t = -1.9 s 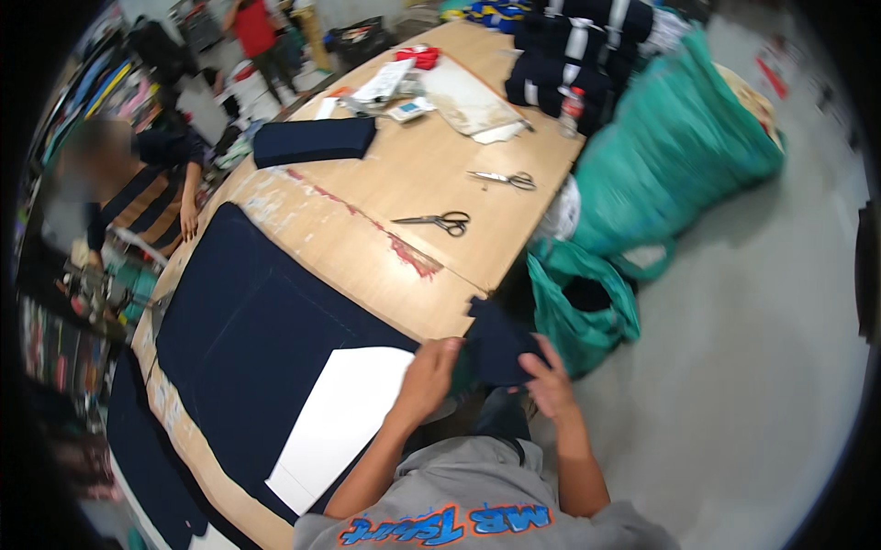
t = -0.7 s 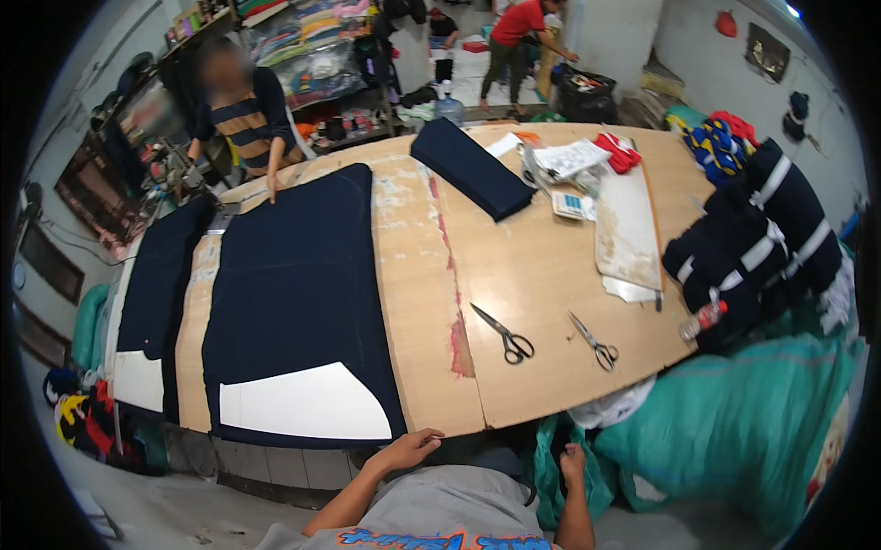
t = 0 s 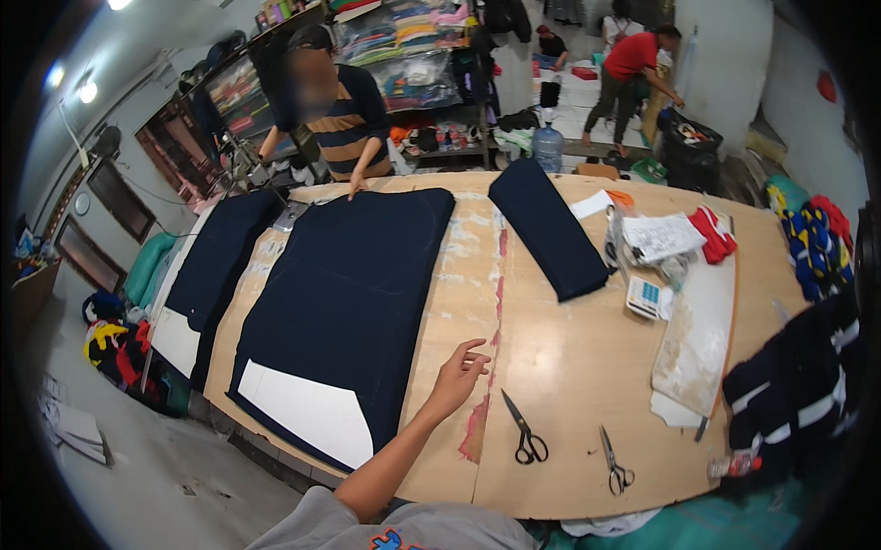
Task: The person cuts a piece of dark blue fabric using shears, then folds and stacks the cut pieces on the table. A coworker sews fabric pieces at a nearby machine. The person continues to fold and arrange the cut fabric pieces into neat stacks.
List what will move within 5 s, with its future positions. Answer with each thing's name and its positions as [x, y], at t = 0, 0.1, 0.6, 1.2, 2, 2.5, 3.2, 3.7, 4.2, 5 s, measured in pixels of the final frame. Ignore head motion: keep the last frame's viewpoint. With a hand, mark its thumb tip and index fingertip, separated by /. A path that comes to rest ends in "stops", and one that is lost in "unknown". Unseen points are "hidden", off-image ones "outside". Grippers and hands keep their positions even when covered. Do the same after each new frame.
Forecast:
long navy fabric panel stack: [548, 228] [548, 228] [548, 228] [553, 225] [542, 236] [541, 252] [518, 295] [515, 293] [511, 296] [485, 393]
large black shears: [524, 430] [524, 430] [524, 430] [524, 430] [524, 430] [524, 430] [533, 441] [572, 435] [573, 431] [562, 466]
left hand: [483, 360]/[483, 343] [483, 344]/[483, 329] [484, 366]/[482, 350] [481, 363]/[480, 349] [523, 290]/[514, 292] [523, 299]/[513, 317] [467, 351]/[456, 337] [480, 368]/[471, 346] [478, 314]/[461, 306] [426, 429]/[415, 414]
right hand: [528, 516]/[548, 507] [534, 499]/[551, 491] [599, 519]/[596, 509] [590, 241]/[603, 233] [565, 276]/[573, 289] [556, 304]/[560, 319] [531, 444]/[539, 428] [571, 439]/[585, 427] [564, 442]/[578, 417] [591, 389]/[598, 373]

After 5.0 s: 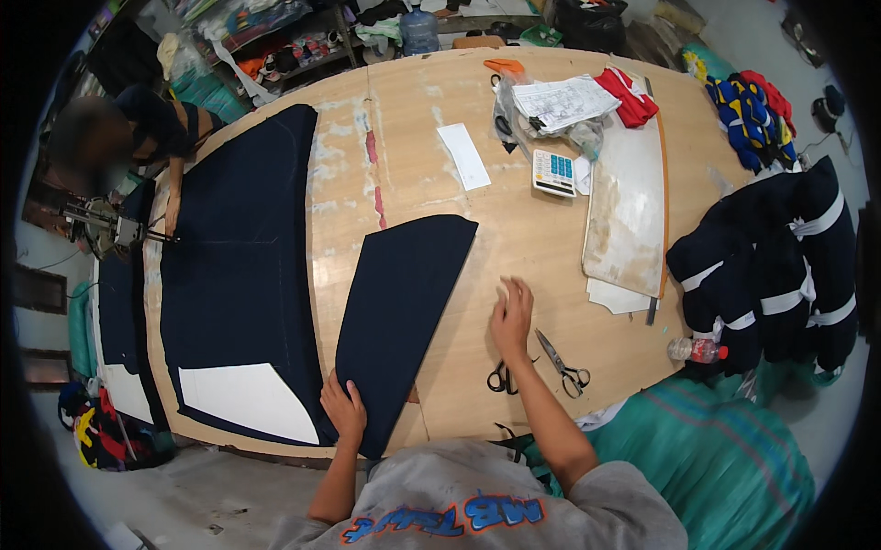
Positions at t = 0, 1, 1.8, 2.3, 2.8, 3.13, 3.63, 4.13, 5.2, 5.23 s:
long navy fabric panel stack: [396, 319] [433, 300] [445, 306] [481, 344] [490, 357] [493, 355] [492, 353] [491, 355] [503, 354] [505, 353]
large black shears: [502, 374] [502, 374] [507, 369] [582, 368] [612, 361] [613, 360] [614, 359] [610, 349] stops
silver scissors: [564, 367] [564, 367] [564, 367] [609, 366] [622, 393] stops
left hand: [349, 382]/[333, 370] [395, 289]/[382, 296] [429, 264]/[412, 250] [499, 305]/[486, 282] [523, 324]/[515, 298] [522, 324]/[515, 299] [522, 323]/[514, 299] [523, 320]/[512, 296] [543, 312]/[523, 303] [544, 313]/[525, 304]
right hand: [502, 297]/[506, 278] [483, 216]/[505, 222] [515, 354]/[517, 321] [593, 347]/[599, 326] [617, 351]/[637, 339] [617, 352]/[633, 340] stops

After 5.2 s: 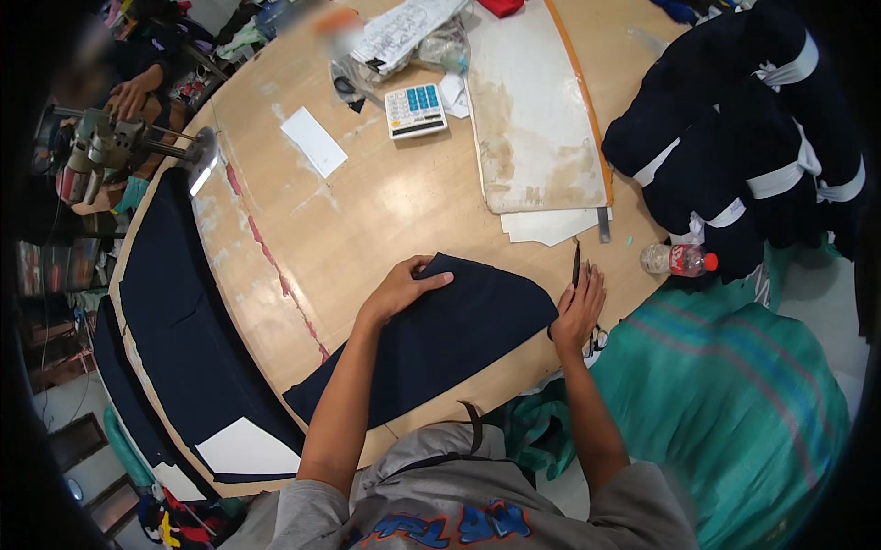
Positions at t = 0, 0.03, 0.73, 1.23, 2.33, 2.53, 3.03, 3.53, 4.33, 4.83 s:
long navy fabric panel stack: [427, 337] [427, 336] [438, 333] [433, 346] [422, 362] [423, 360] [421, 362] [414, 315] [372, 290] [370, 305]
large black shears: [574, 278] [574, 277] [573, 275] [572, 290] [579, 329] [569, 333] [565, 330] [572, 315] [522, 338] [522, 338]
left hand: [452, 277]/[436, 268] [453, 278]/[438, 269] [455, 305]/[442, 278] [448, 320]/[438, 290] [433, 369]/[439, 351] [429, 360]/[434, 339] [430, 361]/[434, 341] [399, 252]/[378, 233] [335, 366]/[323, 363] [339, 387]/[336, 378]
right hand: [573, 287]/[585, 265] [573, 287]/[585, 266] [575, 290]/[586, 267] [582, 299]/[590, 285] [568, 363]/[591, 338] [562, 373]/[583, 344] [566, 365]/[584, 344] [559, 343]/[585, 325] [411, 351]/[431, 334] [376, 382]/[402, 365]

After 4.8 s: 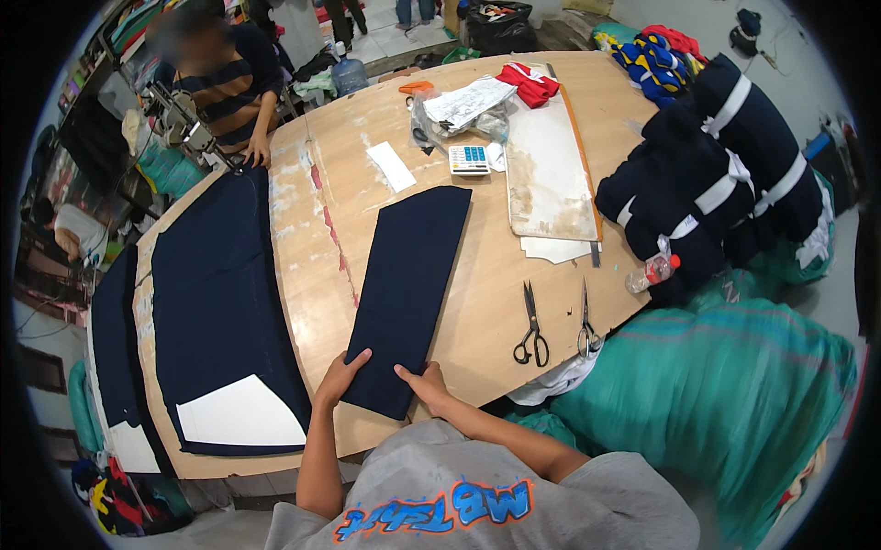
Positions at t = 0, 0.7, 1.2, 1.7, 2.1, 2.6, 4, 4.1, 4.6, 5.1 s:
long navy fabric panel stack: [409, 296] [412, 341] [407, 340] [410, 351] [421, 359] [420, 344] [434, 307] [436, 312] [433, 317] [452, 305]
left hand: [369, 351]/[361, 356] [389, 417]/[383, 410] [359, 395]/[376, 390] [355, 406]/[387, 413] [392, 432]/[388, 428] [387, 333]/[381, 330] [396, 333]/[376, 323] [398, 342]/[373, 330] [401, 334]/[400, 343] [420, 289]/[430, 309]
right hand: [397, 365]/[420, 364] [430, 411]/[448, 375] [442, 385]/[430, 389] [443, 406]/[435, 407] [455, 438]/[450, 428] [438, 337]/[454, 339] [462, 348]/[482, 323] [464, 354]/[486, 333] [460, 322]/[463, 330] [493, 294]/[483, 303]

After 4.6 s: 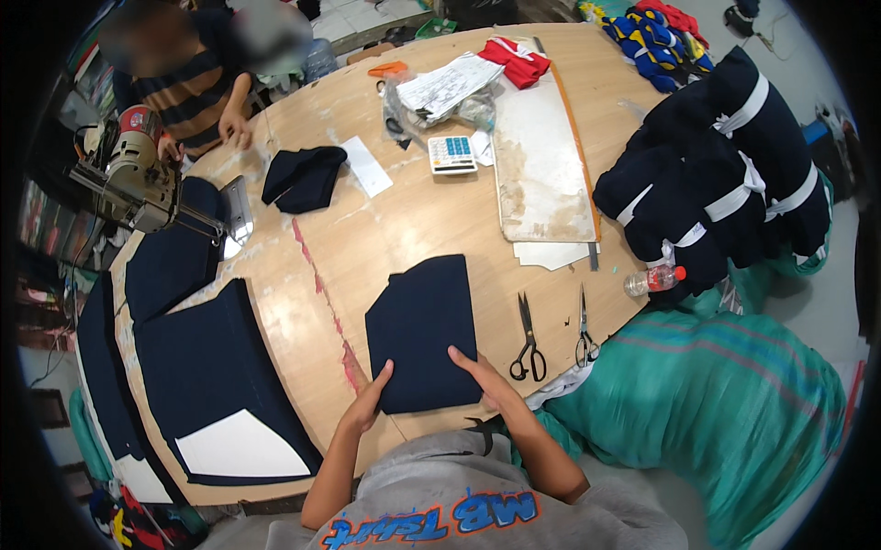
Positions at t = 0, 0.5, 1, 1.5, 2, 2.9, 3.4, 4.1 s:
long navy fabric panel stack: [423, 337] [444, 338] [555, 123] [544, 150] stops
navy fabric scrap: [303, 177] [303, 177] [303, 177] [310, 174] [369, 278] [507, 463] [590, 486] [521, 446]
left hand: [390, 363]/[389, 364] [407, 332]/[419, 341] [482, 125]/[465, 118] [333, 215]/[305, 192] [393, 359]/[375, 338] [491, 491]/[510, 465] [484, 514]/[501, 485] [400, 443]/[405, 429]
right hand: [452, 349]/[455, 347] [488, 328]/[476, 330] [591, 142]/[573, 143] [553, 213]/[562, 210] [415, 311]/[427, 298] [509, 477]/[488, 444] [583, 491]/[595, 473] [530, 462]/[536, 456]

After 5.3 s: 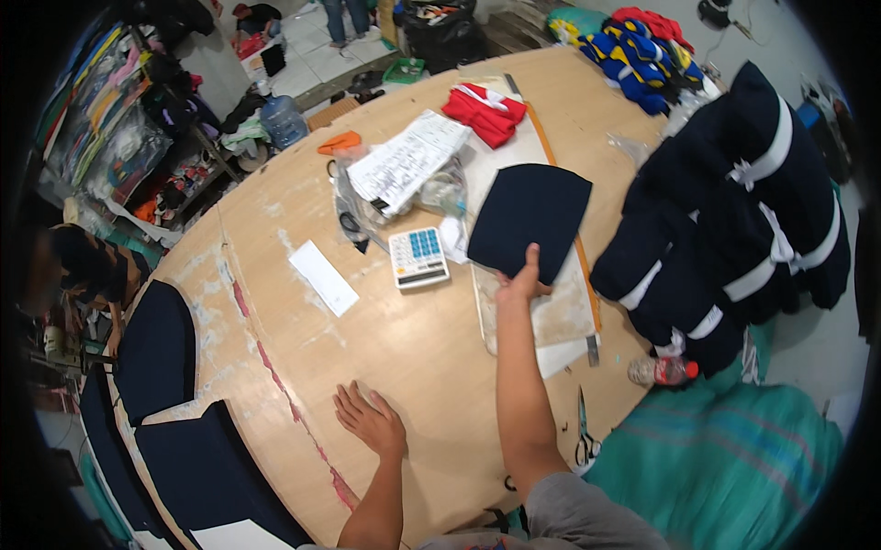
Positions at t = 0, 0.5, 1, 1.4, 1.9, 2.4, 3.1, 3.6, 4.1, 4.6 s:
long navy fabric panel stack: [530, 220] [576, 153] [566, 145] stops
left hand: [374, 395]/[352, 384] [380, 401]/[358, 389] [388, 392]/[363, 381] [367, 456]/[361, 441] outside outside outside [367, 525]/[370, 513] [333, 503]/[333, 492] [349, 491]/[325, 474]
right hand: [533, 241]/[548, 282] [596, 170]/[611, 206] [517, 282]/[523, 262] [439, 501]/[426, 490] [441, 494]/[435, 470] [417, 513]/[420, 489] [408, 523]/[411, 501] [438, 505]/[436, 490] [405, 445]/[398, 432] [379, 441]/[371, 418]

